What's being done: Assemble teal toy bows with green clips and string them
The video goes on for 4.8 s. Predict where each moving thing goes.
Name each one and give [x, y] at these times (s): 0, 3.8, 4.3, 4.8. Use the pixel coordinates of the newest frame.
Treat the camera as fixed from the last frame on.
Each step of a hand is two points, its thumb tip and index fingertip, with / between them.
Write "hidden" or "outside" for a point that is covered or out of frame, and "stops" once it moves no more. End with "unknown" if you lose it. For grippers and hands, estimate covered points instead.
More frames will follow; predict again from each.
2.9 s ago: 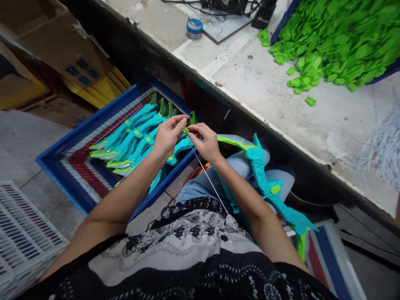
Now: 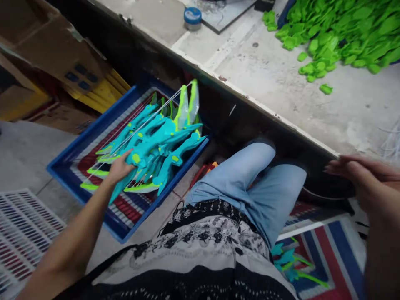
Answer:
teal toy bow with green tips: hidden outside outside [269, 165]
teal toy bow with green tips: hidden outside outside [261, 178]
right hand: [346, 162]/[340, 153] outside outside unknown

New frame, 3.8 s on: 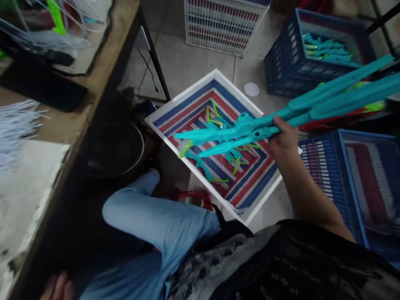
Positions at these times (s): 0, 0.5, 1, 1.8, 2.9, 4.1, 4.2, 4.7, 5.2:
teal toy bow with green tips: [253, 123] outside outside [88, 298] outside [96, 282] [97, 282] [87, 285] [87, 288]
teal toy bow with green tips: [266, 133] outside outside outside stops
small green clip: hidden hidden hidden hidden outside [98, 274] [99, 274] [81, 287] hidden
right hand: [266, 120]/[271, 120] [142, 232]/[145, 208] unknown

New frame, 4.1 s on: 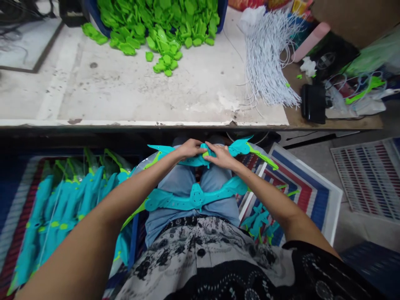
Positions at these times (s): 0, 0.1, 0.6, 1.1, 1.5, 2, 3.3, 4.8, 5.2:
teal toy bow with green tips: [197, 197] [197, 197] [197, 197] [197, 197] [197, 197] [197, 197] [197, 196] [207, 192] [206, 188]
small green clip: hidden hidden hidden [186, 87] [204, 100] [207, 158] [206, 153] stops
small green clip: hidden hidden hidden [195, 102] [195, 102] [195, 102] [196, 104] [206, 192] [205, 192]
left hand: [209, 150]/[206, 150] [208, 150]/[206, 151] [204, 163]/[210, 151] [205, 158]/[205, 152] [209, 153]/[206, 153] [210, 151]/[204, 155] [196, 171]/[200, 163] [211, 184]/[203, 186] [209, 190]/[205, 183]
right hand: [204, 155]/[204, 141] [203, 155]/[204, 141] [194, 107]/[192, 110] [185, 78]/[184, 82] [202, 98]/[202, 93] [210, 161]/[206, 157] [190, 107]/[190, 102] [208, 199]/[203, 194] [204, 195]/[207, 179]

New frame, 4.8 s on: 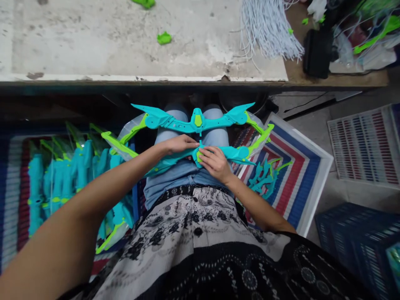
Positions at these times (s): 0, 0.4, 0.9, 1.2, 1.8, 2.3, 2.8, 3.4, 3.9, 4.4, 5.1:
teal toy bow with green tips: [198, 122] [198, 122] [198, 122] [198, 122] [198, 122] [198, 122] [198, 122] [198, 122] [198, 122] [192, 119] [187, 119]
teal toy bow with green tips: [199, 157] [199, 153] [196, 152] [195, 152] [196, 152] [197, 153] [197, 153] [196, 152] [193, 150] [184, 155] [184, 155]
small green clip: [164, 38] [164, 38] [164, 38] [164, 36] [197, 54] [201, 56] [198, 100] [196, 151] [194, 153] [184, 154] [184, 154]
left hand: [203, 146]/[196, 152] [202, 154]/[198, 150] [194, 164]/[203, 152] [193, 153]/[190, 140] [197, 145]/[198, 144] [199, 146]/[200, 145] [199, 146]/[199, 145] [200, 144]/[198, 148] [198, 149]/[197, 147] [189, 128]/[187, 114] [237, 165]/[236, 164]
right hand: [201, 163]/[196, 159] [197, 161]/[200, 145] [175, 54]/[170, 46] [166, 35]/[163, 40] [191, 52]/[198, 53] [194, 55]/[198, 55] unknown

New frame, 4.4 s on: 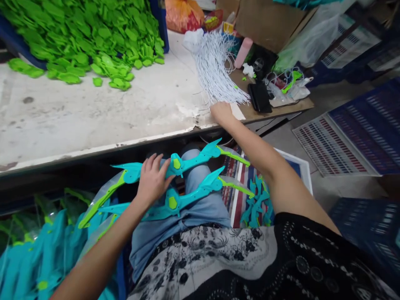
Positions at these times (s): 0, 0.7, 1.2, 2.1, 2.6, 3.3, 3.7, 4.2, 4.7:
teal toy bow with green tips: [173, 203] [173, 203] [173, 203] [173, 203] [176, 200] [179, 211] stops
white string: hidden [225, 138] [222, 145] [205, 190] [191, 227] stops
white string: hidden hidden hidden hidden hidden [234, 126] [235, 127] [231, 129] [193, 181]
left hand: [173, 176]/[170, 163] [226, 203]/[225, 201] [244, 202]/[245, 201] unknown
right hand: [212, 111]/[211, 111] [263, 194]/[263, 194] [258, 200]/[254, 200] [253, 203]/[256, 189] unknown

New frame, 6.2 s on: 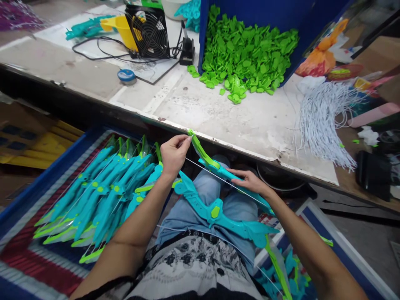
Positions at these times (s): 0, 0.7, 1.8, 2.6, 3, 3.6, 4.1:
teal toy bow with green tips: [234, 177] [234, 182] [231, 188] [241, 187] [245, 188] [251, 191] [252, 199]
white string: [228, 183] [219, 187] [187, 144] [247, 194] [256, 193] [264, 199] [269, 209]
left hand: [190, 137]/[190, 139] [188, 148]/[186, 142] [183, 155]/[189, 155] [175, 141]/[176, 142] [175, 138]/[177, 141] [184, 142]/[185, 141] [190, 142]/[191, 143]
right hand: [232, 181]/[225, 169] [194, 145]/[190, 141] [209, 100]/[209, 105] [176, 140]/[172, 137] [178, 142]/[172, 138] [187, 139]/[183, 141] [194, 144]/[189, 146]

